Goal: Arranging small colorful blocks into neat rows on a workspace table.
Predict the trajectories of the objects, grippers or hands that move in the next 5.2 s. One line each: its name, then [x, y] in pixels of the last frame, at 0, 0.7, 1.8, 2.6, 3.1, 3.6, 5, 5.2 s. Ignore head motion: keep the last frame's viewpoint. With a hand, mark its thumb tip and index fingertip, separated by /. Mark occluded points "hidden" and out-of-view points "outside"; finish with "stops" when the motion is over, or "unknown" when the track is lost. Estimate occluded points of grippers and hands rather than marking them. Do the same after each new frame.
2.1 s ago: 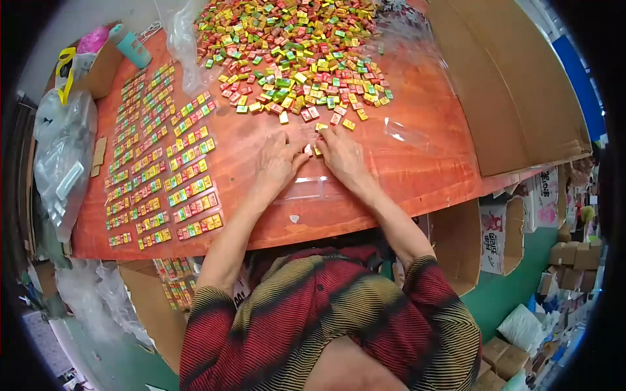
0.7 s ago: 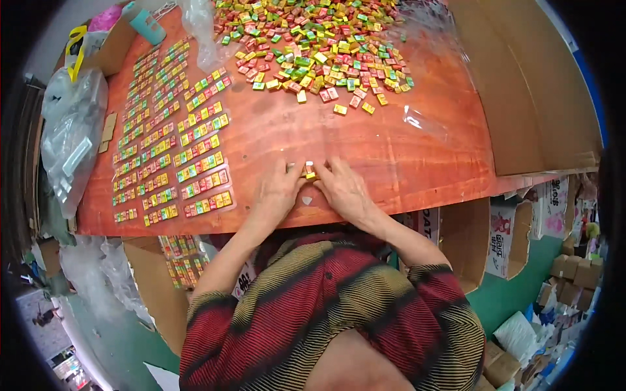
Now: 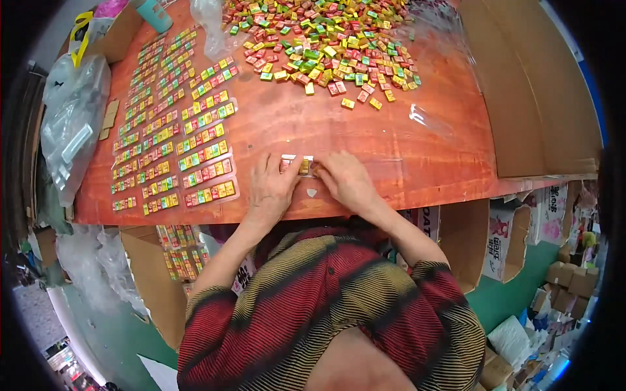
clear plastic tray: [305, 166] [305, 166] [299, 169] [297, 168] [295, 169] [295, 170] [289, 157] [279, 130]
clear plastic tray: [377, 170] [377, 170] [377, 170] [377, 170] [377, 170] [377, 170] [377, 170] [369, 159]
bunch of small colorful blocks: [304, 166] [311, 171] [299, 170] [297, 170] [295, 170] [296, 171] [290, 157] [282, 130]
left hand: [298, 181]/[300, 157] [310, 177]/[311, 161] [286, 181]/[280, 164] [288, 182]/[285, 165] [287, 182]/[286, 166] unknown
right hand: [322, 172]/[319, 159] [348, 162]/[349, 151] [326, 164]/[329, 156] [323, 167]/[327, 162] [318, 173]/[321, 163] [323, 179]/[325, 165] [321, 177]/[312, 157] [357, 174]/[352, 154]

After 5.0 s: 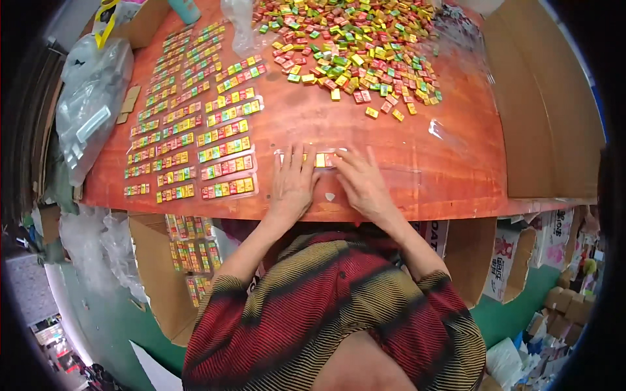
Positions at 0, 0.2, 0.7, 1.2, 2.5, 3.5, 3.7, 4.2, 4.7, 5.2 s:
clear plastic tray: [311, 159] [303, 132] [285, 115] [285, 122] [287, 115] stops
clear plastic tray: [391, 180] [389, 168] [352, 175] stops
bunch of small colorful blocks: [313, 159] [306, 132] [286, 114] [285, 122] [287, 115] stops
bunch of small colorful blocks: hidden hidden hidden hidden [368, 136] [355, 145] [355, 140] stops
left hand: [318, 175]/[313, 149] [307, 150]/[303, 127] [278, 130]/[274, 114] [304, 138]/[296, 115] [350, 163]/[345, 154] [347, 158]/[350, 138] [354, 158]/[356, 137] [342, 148]/[344, 134] [343, 148]/[345, 126] [352, 146]/[355, 127]
right hand: [340, 182]/[332, 161] [374, 181]/[371, 162] [354, 177]/[350, 161] [269, 84]/[267, 63] [375, 159]/[377, 151] [367, 143]/[364, 131] [363, 135]/[360, 126] [373, 132]/[375, 125] [373, 138]/[372, 122] [366, 147]/[361, 131]

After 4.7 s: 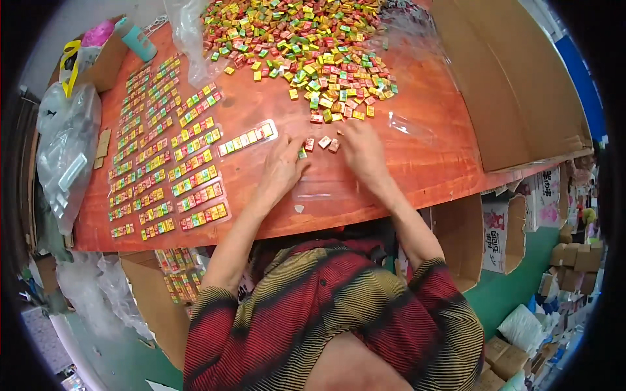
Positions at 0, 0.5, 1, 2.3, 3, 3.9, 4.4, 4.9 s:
bunch of small colorful blocks: [312, 147] [316, 149] [327, 150] [326, 152] [330, 152] [334, 153] stops
left hand: [308, 162]/[306, 140] [317, 158]/[317, 139] [330, 159]/[330, 144] [320, 164]/[321, 148] [318, 161]/[319, 146] [323, 165]/[323, 149] stops
right hand: [335, 146]/[332, 131] [331, 156]/[324, 142] [353, 157]/[346, 146] [337, 160]/[334, 147] [355, 161]/[354, 147] [369, 163]/[372, 152] [363, 144]/[371, 138] [374, 167]/[374, 149]

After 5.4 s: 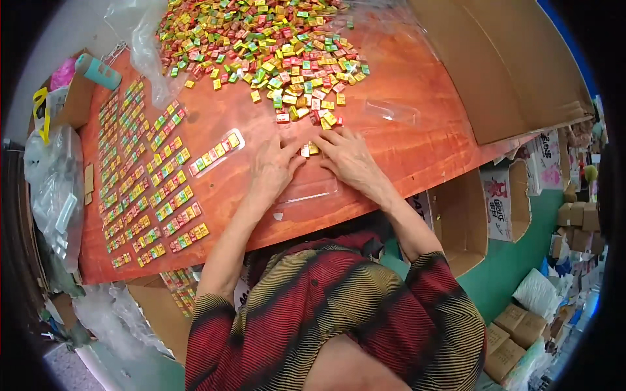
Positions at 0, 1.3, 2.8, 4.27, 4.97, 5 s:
clear plastic tray: [307, 192] [307, 192] [298, 190] [234, 131] [214, 132] [214, 132]
bunch of small colorful blocks: [311, 149] [307, 154] [298, 190] [236, 130] [213, 132] [213, 132]
left hand: [303, 161]/[301, 145] [292, 169]/[294, 145] [311, 226]/[294, 188] [244, 141]/[232, 119] [303, 146]/[297, 119] [305, 146]/[299, 119]
right hand: [325, 165]/[317, 140] [341, 157]/[337, 144] [323, 222]/[323, 181] [258, 139]/[249, 120] [336, 146]/[332, 119] [339, 143]/[335, 117]

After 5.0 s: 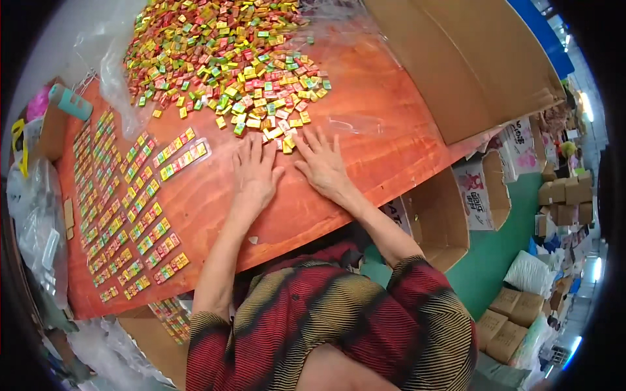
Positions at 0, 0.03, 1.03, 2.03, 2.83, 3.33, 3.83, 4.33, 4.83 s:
clear plastic tray: [356, 125] [356, 125] [356, 125] [294, 191] [253, 217] [252, 209] [250, 219] stops
clear plastic tray: hidden hidden hidden [349, 100] [302, 185] [303, 179] [303, 179] [310, 182] hidden
clear plastic tray: hidden hidden hidden [390, 88] [388, 93] [374, 94] [363, 96] [368, 121] [354, 129]
small green block: hidden hidden hidden hidden hidden [345, 89] [339, 105] stops
left hand: [275, 165]/[267, 138] [277, 165]/[269, 139] [282, 199]/[275, 175] [279, 208]/[275, 199] [251, 233]/[243, 224] [267, 223]/[260, 210] [245, 175]/[241, 163] [299, 199]/[293, 178] [201, 161]/[192, 149]
right hand: [308, 162]/[302, 135] [310, 158]/[305, 133] [321, 145]/[318, 128] [386, 113]/[388, 99] [318, 175]/[313, 158] [348, 86]/[362, 76] [363, 96]/[368, 90] [378, 112]/[363, 111] [274, 144]/[265, 134]

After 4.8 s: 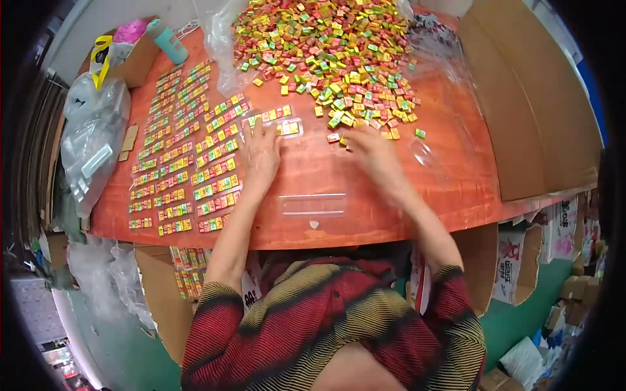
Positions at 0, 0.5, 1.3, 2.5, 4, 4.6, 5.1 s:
bunch of small colorful blocks: [344, 140] [344, 140] [344, 140] [343, 146] [353, 154] [359, 158] [356, 160]
left hand: [284, 139]/[279, 126] [286, 139]/[281, 128] [281, 137]/[278, 124] [338, 161]/[330, 143] [353, 167]/[352, 145] [352, 166]/[352, 152] [345, 167]/[347, 153]
right hand: [357, 148]/[351, 137] [295, 132]/[297, 128] [299, 128]/[296, 123] [360, 151]/[361, 137] [365, 163]/[364, 155] [378, 164]/[381, 155] [384, 161]/[388, 155]

